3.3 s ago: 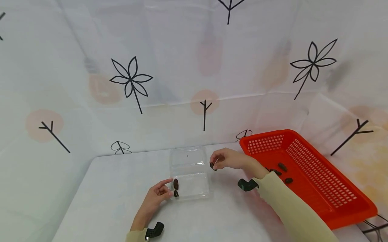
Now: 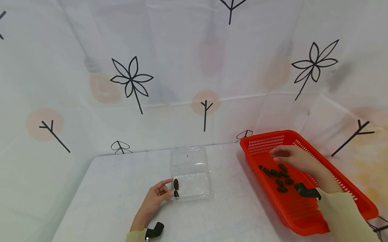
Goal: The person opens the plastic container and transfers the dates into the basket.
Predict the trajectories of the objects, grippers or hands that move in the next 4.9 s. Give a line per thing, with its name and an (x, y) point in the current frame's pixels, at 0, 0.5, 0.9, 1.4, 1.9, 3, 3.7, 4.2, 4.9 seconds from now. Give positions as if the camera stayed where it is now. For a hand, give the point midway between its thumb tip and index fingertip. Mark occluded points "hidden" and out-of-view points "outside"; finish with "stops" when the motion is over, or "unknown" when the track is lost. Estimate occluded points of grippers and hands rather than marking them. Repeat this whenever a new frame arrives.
dark brown date: (176, 184) (176, 184) (176, 184) (176, 184) (176, 184) hidden (191, 194) (192, 190) (211, 173)
right hand: (278, 159) (252, 161) (227, 175) (202, 181) (187, 181) (190, 196) (193, 194) (195, 191) (215, 173)

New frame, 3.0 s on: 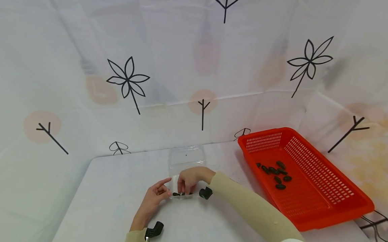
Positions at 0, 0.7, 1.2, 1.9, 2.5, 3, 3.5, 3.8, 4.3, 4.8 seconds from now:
dark brown date: hidden (189, 193) (190, 189) (209, 171) (248, 161) (277, 161) (284, 159) (284, 159) (276, 167) (276, 167)
right hand: (189, 195) (192, 193) (194, 190) (212, 171) (252, 161) (284, 160) (290, 157) (290, 158) (291, 155) (285, 150)

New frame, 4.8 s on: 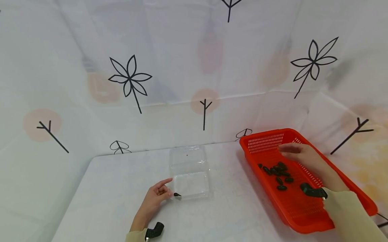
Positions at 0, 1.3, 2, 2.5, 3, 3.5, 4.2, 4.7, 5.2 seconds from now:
dark brown date: (177, 195) (177, 195) (177, 195) (177, 195) (179, 195) (181, 194) (185, 189) (197, 180) (214, 174)
right hand: (287, 151) (217, 165) (195, 175) (184, 187) (184, 196) (187, 195) (191, 189) (202, 181) (219, 175)

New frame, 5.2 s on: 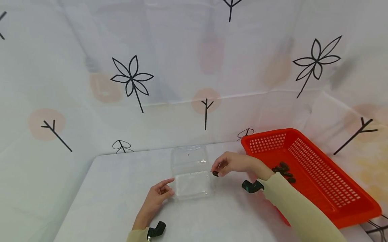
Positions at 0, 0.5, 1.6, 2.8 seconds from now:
dark brown date: (215, 173) (245, 167) (290, 161) (287, 169)
right hand: (220, 174) (250, 167) (297, 162) (299, 160)

